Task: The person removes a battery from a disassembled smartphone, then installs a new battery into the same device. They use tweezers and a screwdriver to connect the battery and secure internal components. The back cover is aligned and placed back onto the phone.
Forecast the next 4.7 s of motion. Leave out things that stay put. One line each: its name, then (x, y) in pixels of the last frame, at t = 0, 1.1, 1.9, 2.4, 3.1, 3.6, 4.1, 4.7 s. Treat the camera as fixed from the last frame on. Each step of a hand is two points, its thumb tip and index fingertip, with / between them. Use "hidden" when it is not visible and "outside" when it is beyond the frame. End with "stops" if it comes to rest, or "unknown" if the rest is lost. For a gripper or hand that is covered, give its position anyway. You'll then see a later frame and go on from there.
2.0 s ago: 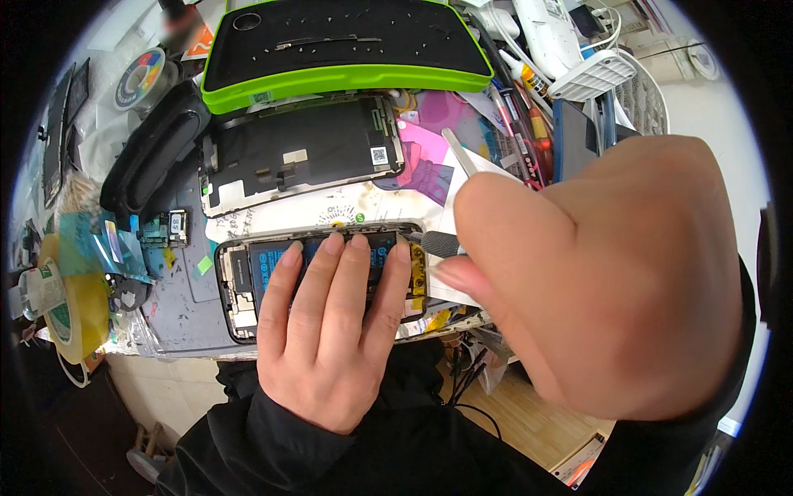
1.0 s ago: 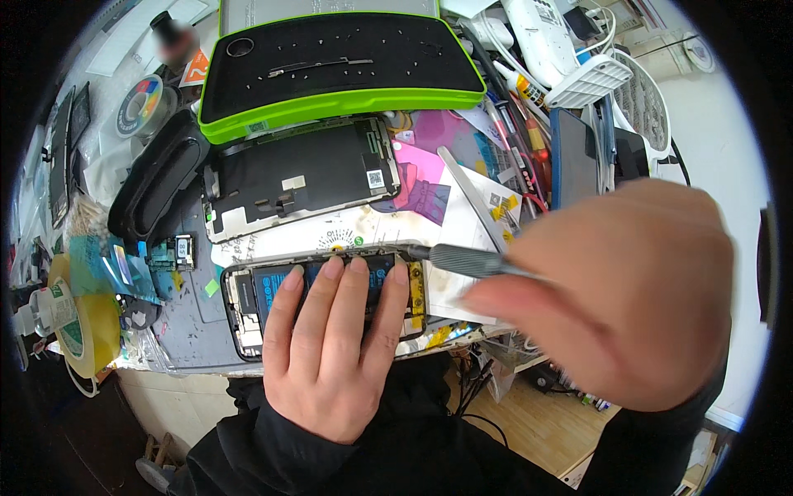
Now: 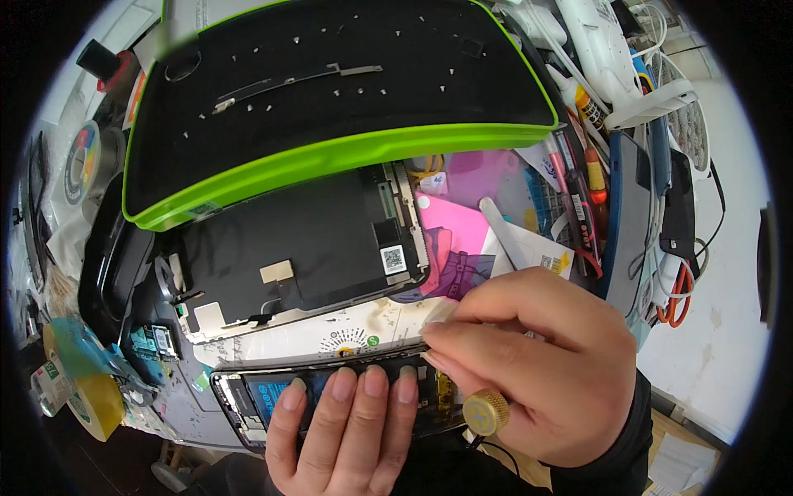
grey precision screwdriver with gold cap: (481, 408) (508, 384) (452, 359) (443, 352) (586, 263) hidden hidden hidden
open phone body with battery: (335, 397) (330, 405) (322, 405) (320, 405) (332, 385) stops
phone display panel with QR sticker: (295, 252) (295, 252) (295, 252) (295, 252) (295, 252) (295, 252) (292, 232) (311, 258)
left hand: (383, 415)/(404, 380) (391, 418)/(411, 391) (386, 416)/(407, 389) (388, 416)/(408, 388) (379, 431)/(385, 392) (318, 478)/(265, 466) (288, 415)/(176, 347) (291, 430)/(176, 348)
right hand: (445, 356)/(438, 333) (456, 340)/(440, 315) (466, 338)/(438, 316) (458, 337)/(442, 311) (588, 282)/(593, 207) (563, 277)/(547, 235) (446, 211)/(438, 153) (380, 258)/(402, 211)

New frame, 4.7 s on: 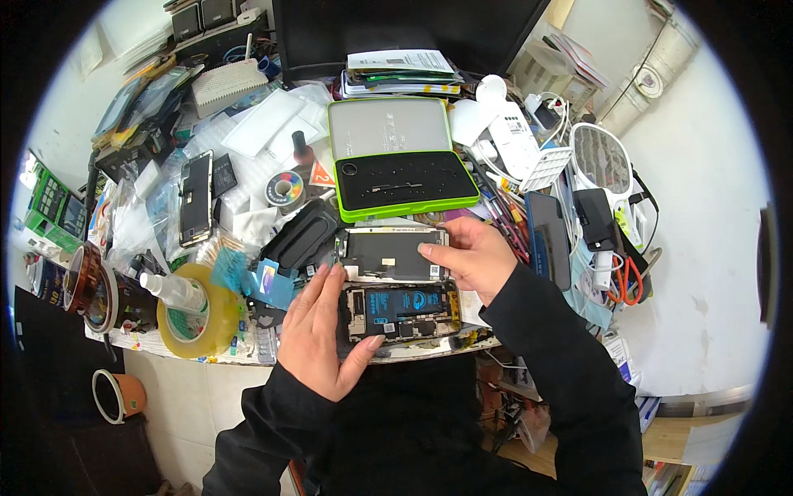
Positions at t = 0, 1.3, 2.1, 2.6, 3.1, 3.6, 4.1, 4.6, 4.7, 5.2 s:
open phone body with battery: (400, 311) (400, 311) (413, 343) (440, 320) (415, 296) (417, 298) (417, 299) (415, 305) stops
phone display panel with QR sticker: (393, 254) (340, 399) (321, 321) (278, 366) (294, 280) (330, 277) (316, 317) (331, 313) (331, 313) (338, 301)
left hand: (374, 339)/(335, 271) (344, 399)/(353, 400) (323, 317)/(341, 323) (280, 366)/(305, 357) (300, 285)/(299, 271) (323, 269)/(327, 258) (310, 302)/(317, 295) (317, 297)/(328, 290) (319, 300)/(328, 292) (328, 296)/(333, 285)
right hand: (422, 248)/(429, 240) (462, 392)/(445, 359) (396, 383)/(380, 376) (471, 320)/(445, 313) (463, 283)/(453, 260) (440, 299)/(419, 294) (442, 309)/(421, 297) (431, 300)/(417, 300) (429, 296)/(416, 300) (450, 275)/(432, 263)

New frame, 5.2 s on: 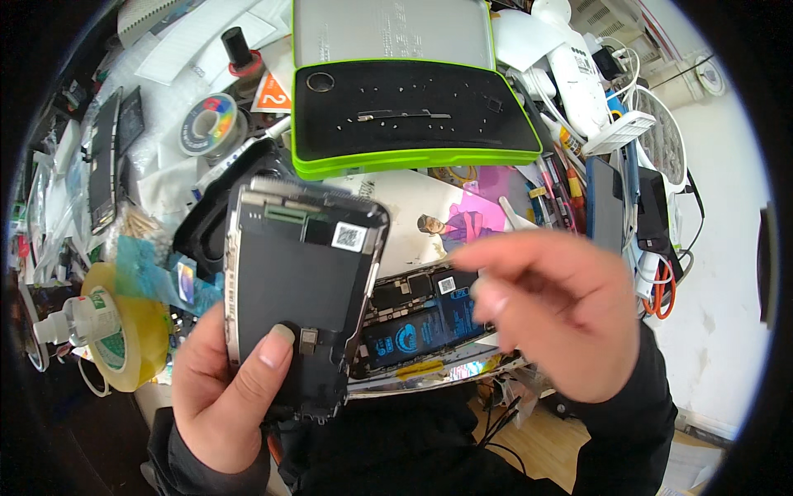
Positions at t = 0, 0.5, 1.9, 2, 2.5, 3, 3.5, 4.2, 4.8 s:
open phone body with battery: (419, 317) (419, 317) (485, 382) (483, 384) (482, 389) (485, 389) stops
phone display panel with QR sticker: (301, 295) (325, 240) (363, 420) (362, 421) (375, 415) (386, 413) (380, 418) (391, 418) (392, 416)
left hand: (273, 327)/(287, 287) (306, 241)/(318, 236) (410, 454)/(369, 373) (412, 452)/(369, 373) (430, 442)/(371, 375) (447, 452)/(370, 364) (447, 456)/(362, 364) (451, 458)/(369, 364) (442, 453)/(377, 375)
right hand: (492, 296)/(461, 265) (484, 396)/(444, 344) (493, 447)/(502, 360) (488, 452)/(500, 362) (475, 454)/(500, 375) (479, 454)/(504, 381) (479, 452)/(505, 382) (479, 451)/(502, 373) (479, 451)/(501, 370)

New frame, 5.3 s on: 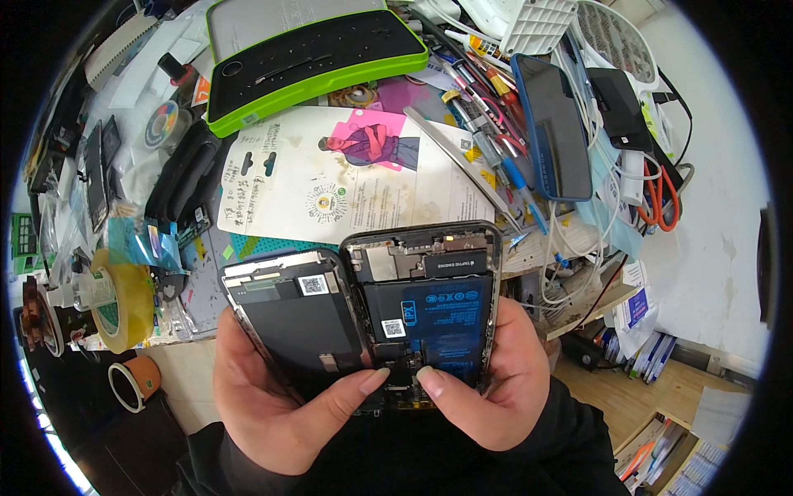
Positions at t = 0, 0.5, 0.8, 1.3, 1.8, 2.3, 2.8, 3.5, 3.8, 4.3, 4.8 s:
open phone body with battery: (424, 316) (430, 325) (435, 326) (434, 327) (430, 328) (435, 329) (437, 330) (437, 331) (438, 331) (444, 331) (445, 326)
phone display panel with QR sticker: (301, 331) (311, 337) (312, 340) (310, 340) (309, 337) (313, 338) stops
left hand: (379, 375)/(292, 282) (391, 388)/(297, 278) (392, 390)/(298, 281) (391, 383)/(285, 279) (393, 391)/(286, 279) (390, 383)/(282, 277) (389, 384)/(278, 279) (388, 385)/(281, 282) (390, 394)/(289, 282) (393, 387)/(280, 282) (389, 386)/(282, 284)
right hand: (428, 381)/(440, 295) (434, 376)/(456, 276) (434, 381)/(464, 275) (433, 381)/(467, 268) (431, 384)/(465, 271) (431, 383)/(471, 273) (426, 383)/(476, 273) (430, 385)/(479, 268) (428, 383)/(480, 270) (431, 382)/(486, 264) (431, 377)/(484, 262)

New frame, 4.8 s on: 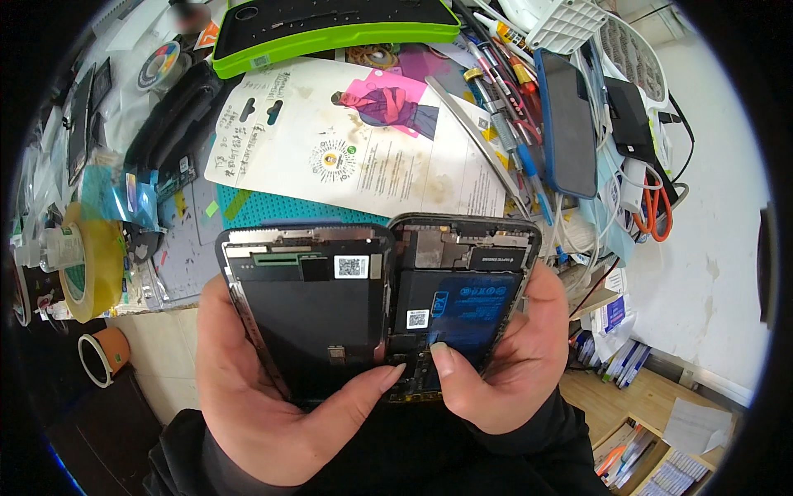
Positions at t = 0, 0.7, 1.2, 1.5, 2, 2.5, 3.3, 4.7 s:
open phone body with battery: (455, 308) (442, 304) (438, 306) (430, 301) (368, 248) (359, 178) (326, 224) (326, 224)
phone display panel with QR sticker: (310, 314) (302, 318) (296, 322) (290, 315) (305, 173) (358, 102) (325, 100) (346, 141)
silver metal tweezers: (483, 145) (483, 145) (483, 145) (483, 145) (483, 145) (483, 145) (472, 152) (446, 157)
left hand: (390, 371)/(275, 247) (310, 366)/(227, 253) (312, 378)/(225, 254) (300, 375)/(230, 243) (294, 207)/(338, 134) (311, 120)/(369, 87) (228, 147)/(247, 118) (247, 220)/(228, 164)
right hand: (434, 362)/(500, 243) (430, 363)/(483, 240) (422, 366)/(469, 238) (417, 364)/(456, 236) (422, 252)/(367, 233) (362, 235)/(322, 208) (498, 194)/(501, 150) (402, 151)/(378, 165)

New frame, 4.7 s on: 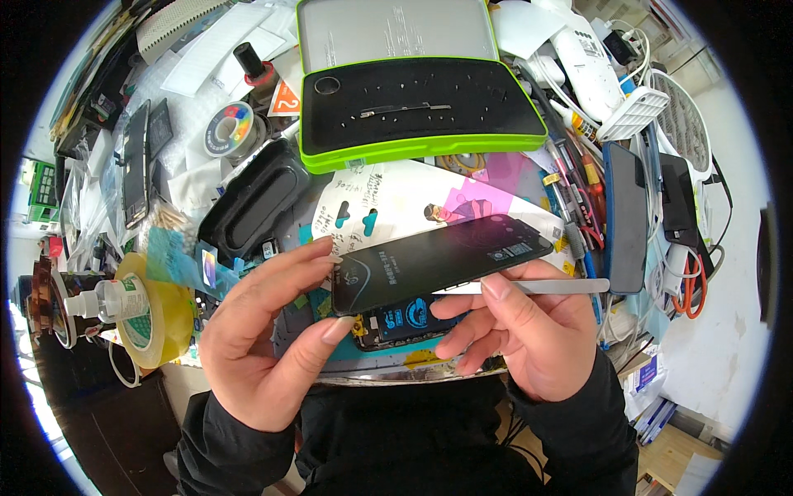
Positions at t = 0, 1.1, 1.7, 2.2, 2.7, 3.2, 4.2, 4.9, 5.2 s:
left hand: (344, 327)/(322, 268) (355, 335)/(356, 318) (353, 335)/(355, 315) (353, 336)/(355, 314) (351, 337)/(353, 313) (353, 340)/(358, 317) (353, 345)/(360, 317) (352, 345)/(360, 315) (358, 342)/(347, 317)
right hand: (491, 279)/(464, 281) (490, 275)/(455, 297) (488, 277)/(453, 290) (491, 276)/(465, 281) (495, 274)/(468, 279) (492, 274)/(466, 281) (493, 273)/(464, 278) stops

